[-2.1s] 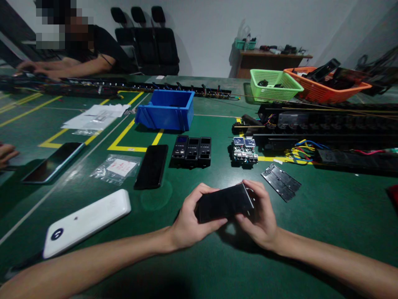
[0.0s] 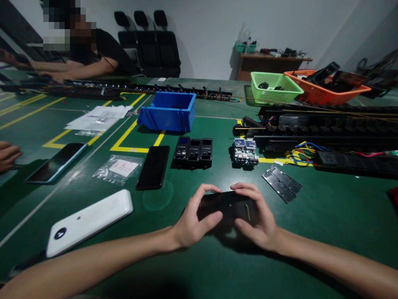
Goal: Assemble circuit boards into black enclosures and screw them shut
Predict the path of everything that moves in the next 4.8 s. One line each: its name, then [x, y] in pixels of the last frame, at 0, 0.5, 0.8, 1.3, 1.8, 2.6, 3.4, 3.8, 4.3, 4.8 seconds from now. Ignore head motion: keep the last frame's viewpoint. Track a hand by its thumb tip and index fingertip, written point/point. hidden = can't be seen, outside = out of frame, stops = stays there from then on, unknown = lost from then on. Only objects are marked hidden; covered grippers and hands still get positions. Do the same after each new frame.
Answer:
black plastic enclosure: [228, 210] [228, 208] [228, 211] [227, 212] [227, 213] [227, 213] [226, 211] [226, 205] [223, 204] [210, 194]
orange and black screwdriver: hidden hidden hidden hidden hidden [264, 208] [264, 208] [264, 208] [264, 208] [242, 202]
left hand: [223, 216]/[219, 193] [224, 223]/[219, 195] [226, 229]/[220, 197] [227, 232]/[221, 203] [224, 233]/[217, 206] [224, 230]/[217, 206] [222, 229]/[217, 201] [221, 214]/[222, 188] [227, 224]/[225, 194] [214, 197]/[212, 179]
right hand: [235, 221]/[236, 192] [234, 220]/[238, 195] [236, 224]/[240, 194] [236, 231]/[232, 208] [235, 232]/[234, 213] [234, 233]/[232, 212] [234, 228]/[237, 212] [239, 215]/[249, 189] [238, 214]/[241, 186] [249, 207]/[247, 201]

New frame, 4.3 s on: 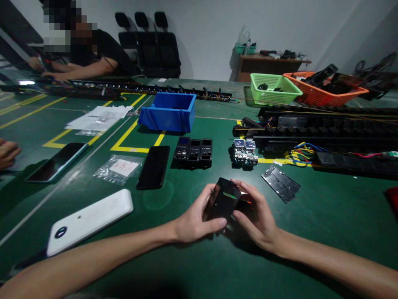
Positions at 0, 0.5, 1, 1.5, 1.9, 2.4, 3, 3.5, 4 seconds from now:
black plastic enclosure: [223, 203] [210, 193] [202, 192] [204, 195] stops
orange and black screwdriver: [246, 200] [242, 202] [253, 205] [252, 208] [252, 209] [253, 209] [252, 213] [251, 217] [252, 210]
left hand: [228, 223]/[226, 194] [215, 196]/[212, 179] [215, 191]/[213, 186] [216, 196]/[213, 188] [218, 196]/[213, 187] [220, 202]/[213, 188] [215, 195]/[213, 192] stops
right hand: [238, 213]/[242, 186] [249, 207]/[247, 201] [256, 209]/[251, 208] [255, 211]/[250, 213] [253, 211]/[250, 214] [259, 202]/[251, 212] [252, 215]/[248, 215] [254, 224]/[245, 217] [267, 199]/[250, 203]

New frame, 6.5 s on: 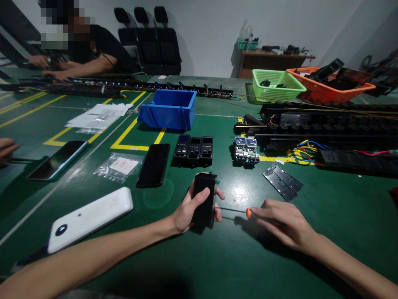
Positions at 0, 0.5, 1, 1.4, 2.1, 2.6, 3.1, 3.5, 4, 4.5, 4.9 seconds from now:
orange and black screwdriver: [251, 213] [253, 210] [252, 209] [251, 210] [252, 205] [251, 208] [250, 209] [251, 207] [251, 210] [250, 209] [252, 206]
left hand: [211, 186]/[222, 197] [211, 189]/[221, 194] [209, 189]/[217, 190] [208, 187]/[215, 189] [210, 186]/[220, 194] [210, 187]/[219, 194] [208, 187]/[218, 196] [208, 186]/[216, 196] [209, 186]/[218, 197] [209, 185]/[215, 192] [209, 186]/[216, 194]
right hand: [261, 222]/[250, 214] [270, 201]/[255, 203] [260, 211]/[257, 216] [258, 216]/[251, 213] [272, 198]/[256, 198] [262, 209]/[255, 211] [261, 216]/[253, 209] [270, 204]/[259, 201] [263, 215]/[258, 210] [261, 218]/[255, 215] [272, 198]/[258, 200]

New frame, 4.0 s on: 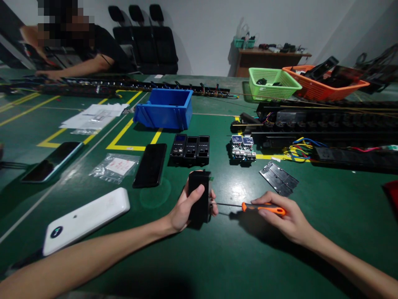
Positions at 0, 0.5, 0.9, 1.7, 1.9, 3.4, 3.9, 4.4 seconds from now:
right hand: [258, 211]/[254, 207] [257, 215]/[251, 212] [267, 195]/[253, 197] [254, 208]/[251, 205] [254, 212]/[252, 207] [261, 201]/[251, 203] [255, 211]/[251, 210] [256, 214]/[250, 211]

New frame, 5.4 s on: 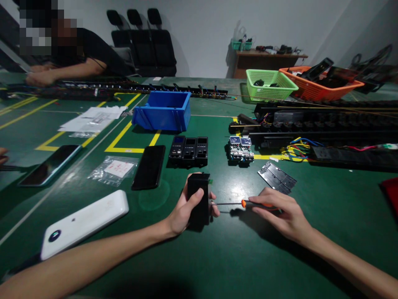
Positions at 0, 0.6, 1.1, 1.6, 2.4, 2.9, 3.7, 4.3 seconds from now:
orange and black screwdriver: [247, 203] [246, 204] [248, 202] [252, 197] [248, 203] [249, 204] [248, 205] [249, 211]
left hand: [204, 188]/[212, 195] [203, 188]/[212, 194] [204, 186]/[212, 193] [205, 186]/[212, 192] [204, 189]/[207, 183] [204, 188]/[207, 182] [204, 189]/[209, 186] [206, 191]/[208, 181]
right hand: [256, 210]/[248, 200] [257, 203]/[249, 194] [256, 206]/[252, 201] [259, 201]/[258, 197] [256, 206]/[254, 202] [257, 209]/[254, 205] [255, 210]/[253, 207] [256, 216]/[255, 223]

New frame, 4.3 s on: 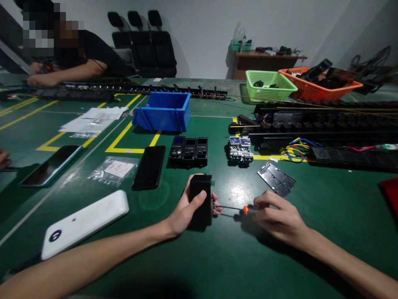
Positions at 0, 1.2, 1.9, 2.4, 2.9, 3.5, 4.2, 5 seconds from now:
orange and black screwdriver: [248, 211] [248, 203] [248, 204] [248, 205] [248, 205] [249, 204] [249, 203] [249, 207]
left hand: [206, 191]/[208, 181] [207, 192]/[207, 180] [205, 189]/[208, 184] [205, 189]/[209, 186] [205, 188]/[209, 184] [204, 190]/[206, 181] [205, 188]/[211, 188] [204, 186]/[212, 192]
right hand: [256, 216]/[254, 223] [262, 195]/[257, 206] [258, 210]/[256, 208] [255, 203]/[252, 202] [258, 210]/[261, 209] [260, 206]/[255, 199] [259, 205]/[262, 200] [263, 214]/[265, 219]

